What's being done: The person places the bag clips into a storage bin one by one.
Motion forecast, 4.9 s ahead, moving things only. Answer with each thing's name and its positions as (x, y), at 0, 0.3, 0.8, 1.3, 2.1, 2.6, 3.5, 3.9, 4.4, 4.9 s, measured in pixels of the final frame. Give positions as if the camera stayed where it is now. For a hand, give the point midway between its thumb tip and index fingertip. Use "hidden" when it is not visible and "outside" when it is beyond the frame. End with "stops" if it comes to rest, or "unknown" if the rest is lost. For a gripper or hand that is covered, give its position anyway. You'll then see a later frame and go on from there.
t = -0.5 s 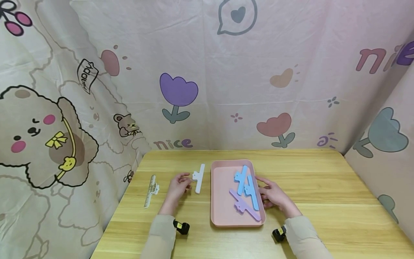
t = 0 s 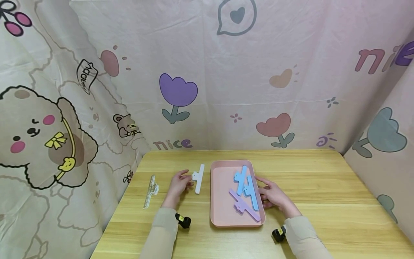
white bag clip: (199, 178) (199, 178) (201, 179) (201, 179) (201, 179) (201, 179) (197, 179) (195, 177) (199, 176) (208, 176)
left hand: (185, 175) (187, 176) (189, 179) (190, 180) (191, 180) (190, 180) (186, 180) (184, 178) (187, 176) (197, 175)

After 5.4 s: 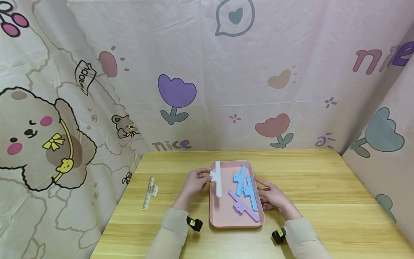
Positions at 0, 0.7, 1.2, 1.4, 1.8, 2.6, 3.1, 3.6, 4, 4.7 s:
white bag clip: (218, 178) (223, 177) (224, 178) (225, 178) (226, 178) (232, 180) stops
left hand: (207, 175) (215, 175) (216, 175) (217, 175) (219, 175) (213, 173) (194, 179) (169, 186) (152, 189) (149, 189)

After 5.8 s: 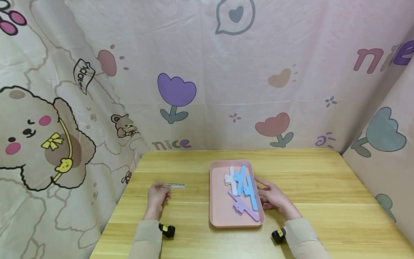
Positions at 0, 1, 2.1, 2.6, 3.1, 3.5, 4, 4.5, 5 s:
clear yellowish bag clip: (170, 186) (169, 184) (179, 177) (187, 173) (202, 175) (211, 181) (218, 191) (221, 198) (223, 199)
left hand: (161, 188) (160, 186) (169, 178) (177, 174) (191, 176) (201, 181) (210, 191) (212, 196) (216, 197)

